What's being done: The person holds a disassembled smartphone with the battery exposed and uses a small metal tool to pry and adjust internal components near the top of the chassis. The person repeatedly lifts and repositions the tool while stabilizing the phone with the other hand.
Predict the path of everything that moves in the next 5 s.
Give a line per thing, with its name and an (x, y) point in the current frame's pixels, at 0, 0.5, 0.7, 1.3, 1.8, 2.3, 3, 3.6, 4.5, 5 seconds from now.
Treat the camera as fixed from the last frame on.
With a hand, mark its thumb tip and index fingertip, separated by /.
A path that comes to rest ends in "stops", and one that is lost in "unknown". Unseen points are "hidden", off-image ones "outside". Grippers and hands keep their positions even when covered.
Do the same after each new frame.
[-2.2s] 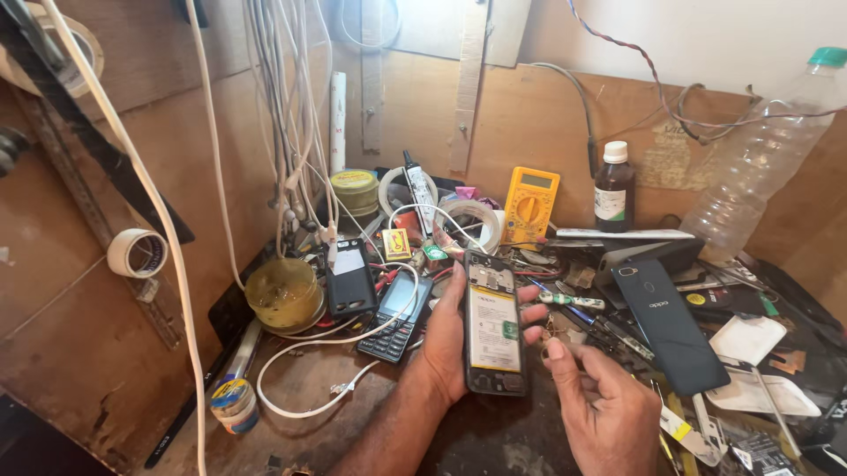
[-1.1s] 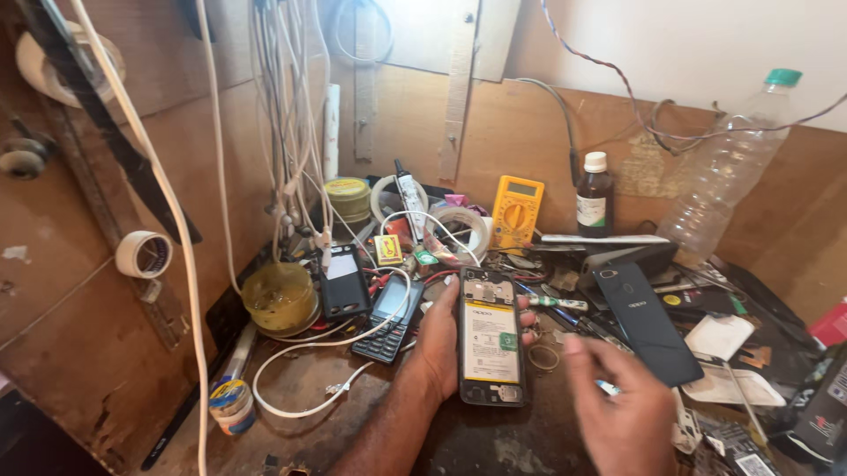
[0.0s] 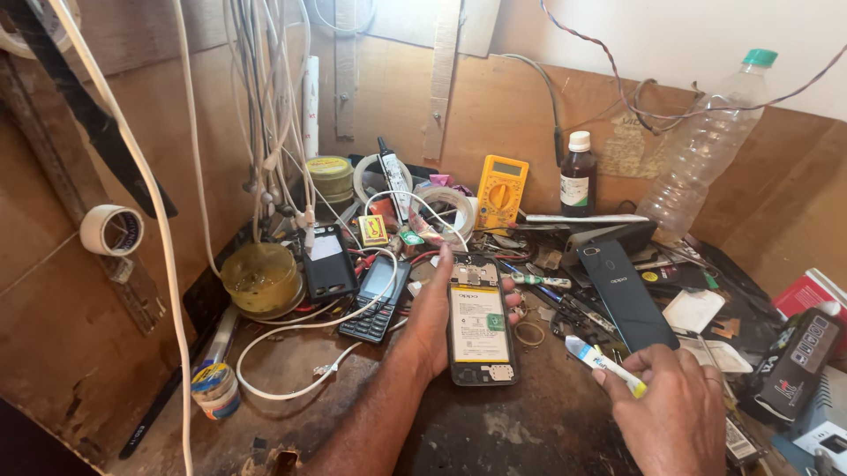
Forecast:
opened smartphone with exposed battery: (479, 320) (471, 330) (477, 334) (467, 308) (460, 304) (450, 303) (442, 303) (436, 283) (417, 284) (414, 285)
flat metal pry tool with blue and yellow label: (606, 366) (621, 324) (568, 289) (506, 260) (501, 271) (481, 263) hidden hidden hidden (410, 221)
left hand: (442, 250)/(495, 271) (469, 277)/(492, 287) (475, 286)/(486, 288) (471, 262)/(461, 233) (463, 258)/(449, 231) (451, 256)/(446, 231) (439, 252)/(449, 238) (412, 228)/(417, 225) (427, 247)/(413, 228) (418, 248)/(419, 227)
right hand: (600, 377)/(635, 370) (625, 337)/(640, 327) (576, 306)/(567, 289) (513, 274)/(507, 269) (509, 278)/(504, 275) (490, 275)/(487, 271) (498, 277)/(486, 284) (446, 307)/(449, 285) (439, 297)/(453, 275) (437, 232)/(432, 233)

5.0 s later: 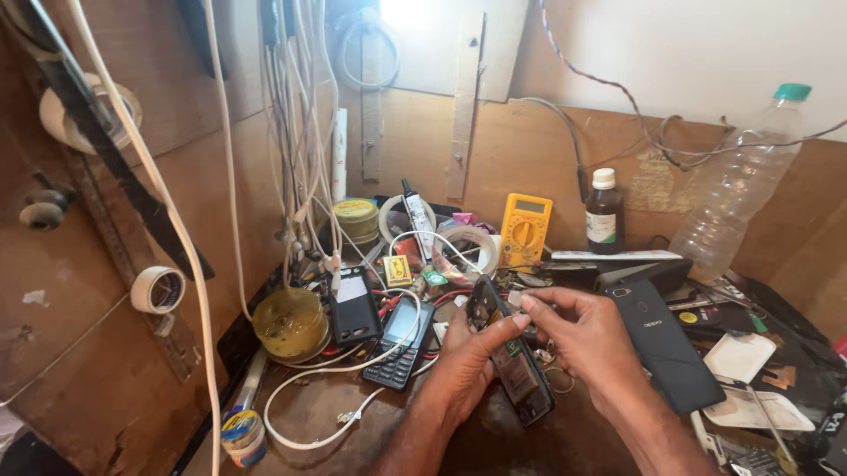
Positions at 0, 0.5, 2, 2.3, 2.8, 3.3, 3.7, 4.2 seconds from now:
opened smartphone with exposed battery: (511, 350) (503, 358) (478, 353) (475, 355) (472, 354) (472, 358) (479, 361) (475, 364)
left hand: (518, 319)/(508, 293) (509, 325)/(498, 297) (489, 321)/(485, 290) (484, 326)/(479, 291) stops
right hand: (529, 300)/(520, 298) (511, 305)/(509, 302) (490, 297)/(500, 287) (488, 279)/(500, 272) (472, 281)/(478, 275) (471, 285)/(473, 290) (470, 288)/(473, 293) (450, 288)/(458, 276)

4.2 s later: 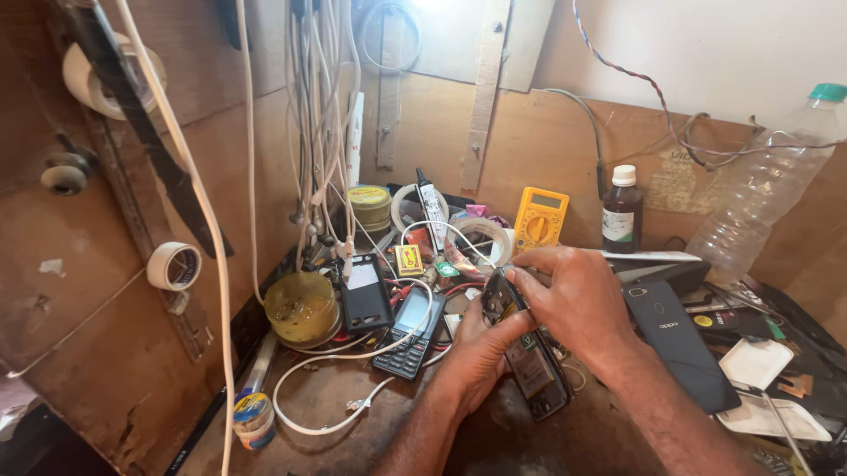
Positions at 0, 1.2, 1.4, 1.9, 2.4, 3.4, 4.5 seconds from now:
opened smartphone with exposed battery: (527, 345) (521, 353) (528, 349) (531, 352) (535, 367) stops
left hand: (535, 312)/(521, 280) (536, 315)/(512, 290) (530, 313)/(505, 288) (504, 315)/(498, 294) (517, 323)/(515, 298) (525, 323)/(526, 295) (528, 324)/(535, 297)
right hand: (509, 272)/(513, 261) (565, 344)/(580, 339) (563, 353)/(579, 343) (574, 378)/(583, 353) (586, 325)/(589, 313) (561, 295)/(548, 290) (554, 299)/(541, 294)

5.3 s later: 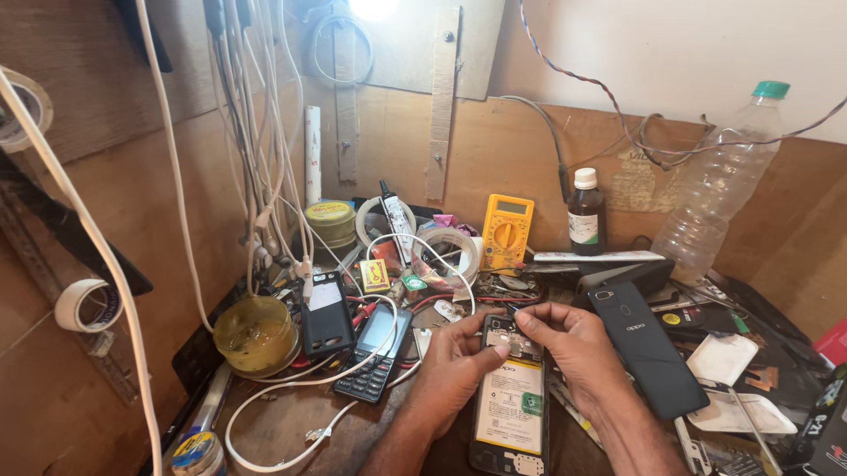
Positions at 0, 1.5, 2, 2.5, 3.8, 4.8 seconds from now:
opened smartphone with exposed battery: (511, 397) (517, 346) (498, 308) (469, 309) stops
flat metal pry tool with blue and yellow label: (570, 409) (570, 409) (570, 409) (570, 409) (582, 367) (534, 345)
left hand: (508, 352)/(511, 317) (458, 298)/(474, 309) (483, 322)/(478, 304) (464, 322)/(465, 303) (478, 306)/(486, 295) (475, 294)/(485, 285)
right hand: (521, 318)/(518, 321) (568, 305)/(560, 314) (551, 317)/(547, 321) (556, 327)/(550, 337) (565, 350)/(559, 334) (504, 333)/(500, 320)

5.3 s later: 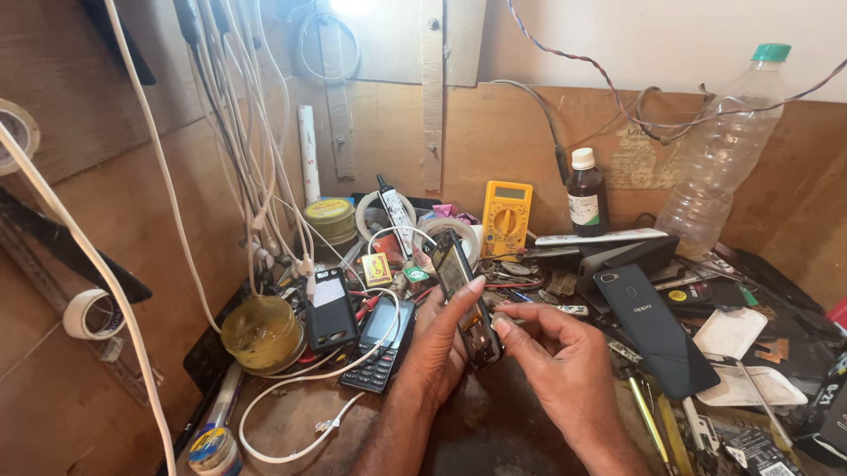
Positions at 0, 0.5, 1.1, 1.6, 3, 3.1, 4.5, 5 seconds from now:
opened smartphone with exposed battery: (467, 300) (464, 301) (463, 305) (463, 306) (474, 315) (472, 316) (441, 318) (440, 326)
flat metal pry tool with blue and yellow label: (527, 331) (524, 335) (527, 344) (531, 350) (555, 352) (553, 354) (496, 383) (490, 388)
left hand: (473, 284)/(477, 270) (471, 285)/(473, 274) (477, 293)/(484, 286) (478, 294)/(482, 285) (479, 317)/(452, 297) (477, 317)/(451, 296) (428, 280)/(449, 295) (430, 284)/(447, 302)
right hand: (501, 329)/(499, 313) (504, 334)/(501, 321) (506, 350)/(503, 338) (508, 353)/(504, 344) (532, 345)/(530, 343) (530, 344)/(529, 343) (473, 363)/(485, 349) (468, 373)/(473, 359)

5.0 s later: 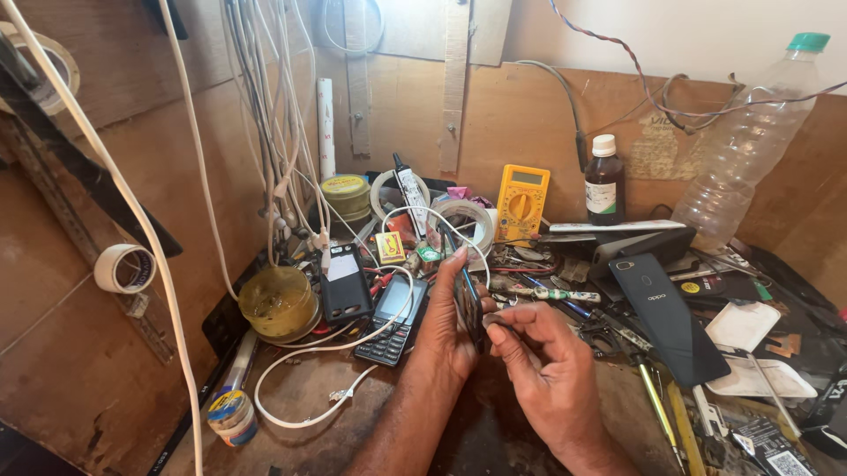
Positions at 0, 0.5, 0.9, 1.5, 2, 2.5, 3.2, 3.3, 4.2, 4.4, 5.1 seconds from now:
flat metal pry tool with blue and yellow label: (521, 341) (522, 337) (519, 346) (510, 346) (515, 344) (523, 362) (527, 341) (526, 340) (515, 342) (522, 350) (595, 329)
left hand: (458, 252)/(472, 272) (452, 249)/(465, 273) (452, 251)/(462, 271) (455, 250)/(464, 284) (460, 252)/(467, 282) (465, 255)/(485, 261) (458, 253)/(476, 276) (457, 253)/(471, 278) (457, 260)/(479, 290) (469, 259)/(481, 287) (477, 274)/(470, 260)
right hand: (494, 333)/(499, 321) (496, 332)/(501, 322) (487, 335)/(493, 322) (478, 344)/(479, 335) (486, 341)/(489, 330) (497, 342)/(505, 330) (498, 333)/(503, 322) (495, 334)/(499, 323) (484, 334)/(485, 326) (492, 337)/(497, 330) (565, 317)/(566, 314)

